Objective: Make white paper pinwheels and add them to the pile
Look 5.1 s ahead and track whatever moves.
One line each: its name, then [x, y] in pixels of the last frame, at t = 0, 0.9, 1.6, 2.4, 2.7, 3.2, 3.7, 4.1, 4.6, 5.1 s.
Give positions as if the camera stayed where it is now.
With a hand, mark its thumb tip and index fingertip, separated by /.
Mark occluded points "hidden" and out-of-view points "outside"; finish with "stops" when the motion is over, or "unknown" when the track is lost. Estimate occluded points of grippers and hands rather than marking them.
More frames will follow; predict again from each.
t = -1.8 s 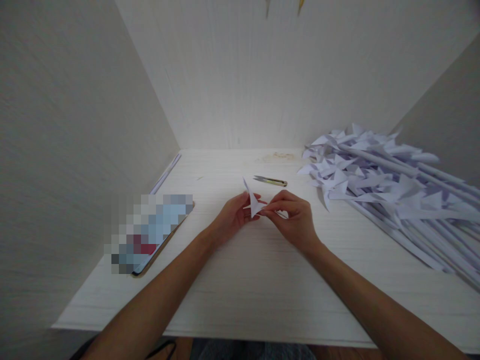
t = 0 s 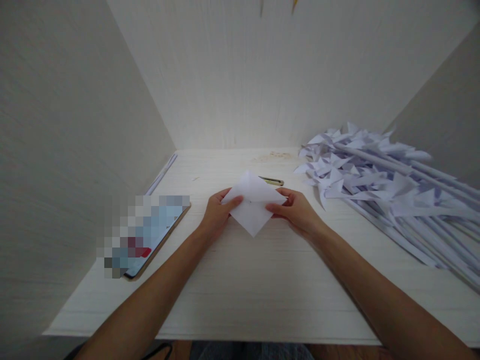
white paper square: [252, 202] [259, 196] [258, 193] [257, 203] [260, 204] [236, 180] [224, 171] [228, 166] [242, 146] [258, 144]
small thread snips: [270, 181] [270, 181] [270, 181] [270, 181] [270, 181] [269, 180] [259, 176] [281, 164] [277, 185] [271, 188]
left hand: [248, 198]/[245, 192] [245, 195]/[242, 191] [239, 190]/[234, 188] [227, 182]/[248, 192] [252, 210]/[251, 210] [228, 187]/[228, 202] [223, 186]/[227, 188] [225, 176]/[222, 188] [252, 169]/[253, 172] [260, 165]/[258, 169]
right hand: [265, 206]/[267, 198] [275, 185]/[279, 204] [255, 213]/[258, 227] [285, 194]/[270, 186] [287, 187]/[277, 178] [273, 185]/[275, 178] [267, 180]/[265, 182] [279, 167]/[277, 173] [276, 183]/[270, 191] [271, 187]/[265, 199]

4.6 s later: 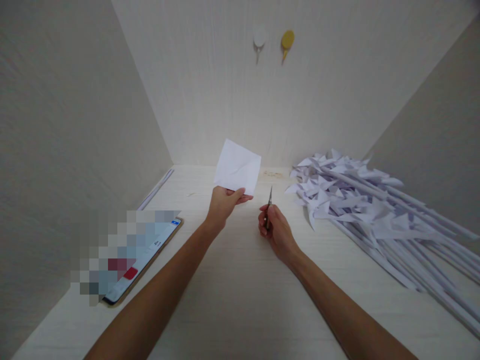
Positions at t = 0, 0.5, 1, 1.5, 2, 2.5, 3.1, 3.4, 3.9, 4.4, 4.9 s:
white paper square: [238, 168] [253, 167] [253, 171] [252, 171] [252, 171] [252, 172] [254, 174] [257, 176] [257, 179] [259, 181] [263, 181]
left hand: [246, 189]/[247, 193] [253, 187]/[251, 190] [254, 190]/[254, 191] [253, 190]/[254, 191] [253, 190]/[254, 191] [254, 190]/[255, 192] [257, 192]/[258, 194] [259, 195]/[260, 199] [262, 197]/[262, 199] [265, 199]/[263, 201] [265, 202]/[265, 203]
right hand: [269, 204]/[262, 211] [264, 208]/[257, 219] [261, 210]/[258, 223] [261, 211]/[258, 225] [261, 211]/[259, 225] [261, 210]/[261, 227] [262, 209]/[262, 226] [265, 208]/[263, 225] stops

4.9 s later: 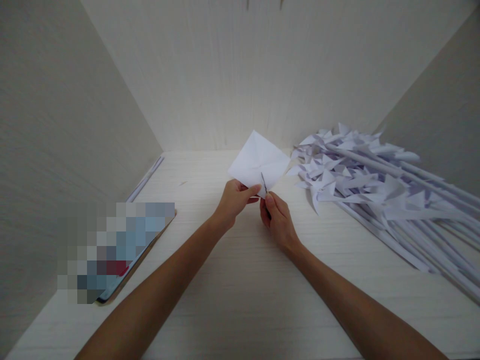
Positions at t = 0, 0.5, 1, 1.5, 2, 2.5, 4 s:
white paper square: [259, 163] [257, 164] [249, 162] [248, 167] [257, 182] [241, 164] [246, 158]
small thread snips: [266, 191] [266, 192] [265, 193] [280, 190] [278, 182] [284, 186] [259, 197]
left hand: [263, 186]/[262, 187] [264, 187]/[263, 188] [261, 184]/[254, 186] [256, 186]/[248, 191] [245, 186]/[245, 181] [242, 173]/[235, 182] [252, 176]/[251, 181]
right hand: [265, 192]/[264, 212] [265, 192]/[264, 212] [265, 192]/[265, 211] [281, 182]/[274, 195] [273, 186]/[274, 198] [283, 181]/[276, 191] [260, 193]/[252, 206]

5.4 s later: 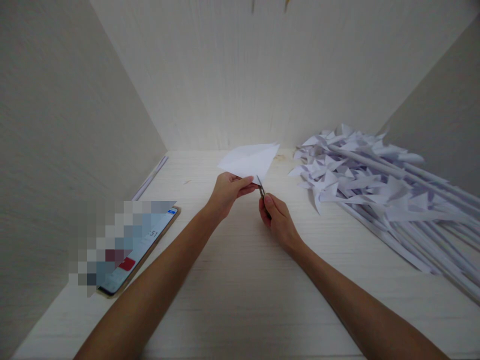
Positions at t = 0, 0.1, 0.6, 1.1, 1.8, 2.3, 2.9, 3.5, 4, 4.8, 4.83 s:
white paper square: [250, 161] [249, 162] [251, 168] [253, 169] [257, 170] [260, 174] [255, 174] [241, 156] [238, 153] [240, 158] [240, 158]
left hand: [254, 178]/[255, 181] [254, 178]/[256, 181] [259, 183]/[258, 182] [262, 184]/[259, 185] [268, 188]/[263, 190] [269, 191]/[264, 193] [243, 168]/[238, 174] [234, 164]/[231, 167] [250, 171]/[247, 174] [253, 174]/[250, 175] [254, 174]/[250, 175]

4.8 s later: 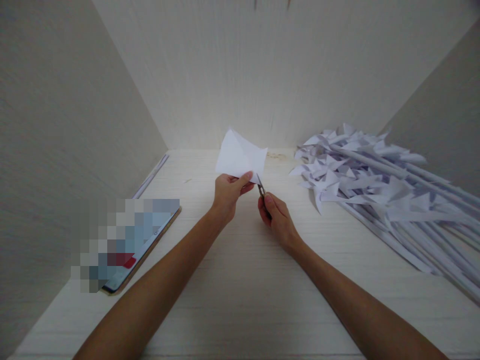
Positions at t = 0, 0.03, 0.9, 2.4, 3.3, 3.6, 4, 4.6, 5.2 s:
white paper square: [241, 157] [241, 157] [242, 158] [250, 166] [254, 169] [255, 168] [253, 169] [246, 174] [230, 157]
left hand: [254, 173]/[251, 174] [255, 173]/[251, 174] [254, 174]/[251, 177] [264, 183]/[260, 185] [269, 188]/[265, 190] [270, 189]/[265, 191] [267, 189]/[260, 186] [241, 178]/[231, 182] [234, 170]/[232, 170]

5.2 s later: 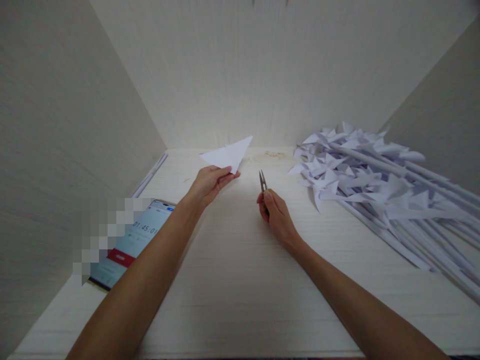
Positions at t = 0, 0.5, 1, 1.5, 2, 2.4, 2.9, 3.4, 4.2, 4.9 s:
white paper square: [229, 156] [245, 158] [249, 161] [249, 162] [249, 162] [250, 162] [251, 164] [258, 171] [263, 174] [249, 168]
small thread snips: [264, 187] [261, 188] [260, 190] [260, 190] [260, 191] [261, 191] [263, 190] [265, 189] [268, 189] [275, 185]
left hand: [233, 169]/[230, 169] [250, 171]/[249, 176] [254, 174]/[253, 181] [251, 174]/[253, 180] [252, 175]/[253, 181] [254, 176]/[255, 182] [256, 177]/[258, 184] [263, 184]/[261, 188] [267, 190]/[265, 193] [256, 182]/[252, 184]
right hand: [264, 190]/[259, 205] [262, 192]/[258, 207] [261, 192]/[259, 208] [261, 193]/[259, 209] [261, 192]/[259, 210] [261, 192]/[262, 211] [263, 191]/[264, 210] [265, 191]/[265, 209] [268, 189]/[267, 208] [271, 186]/[267, 192]

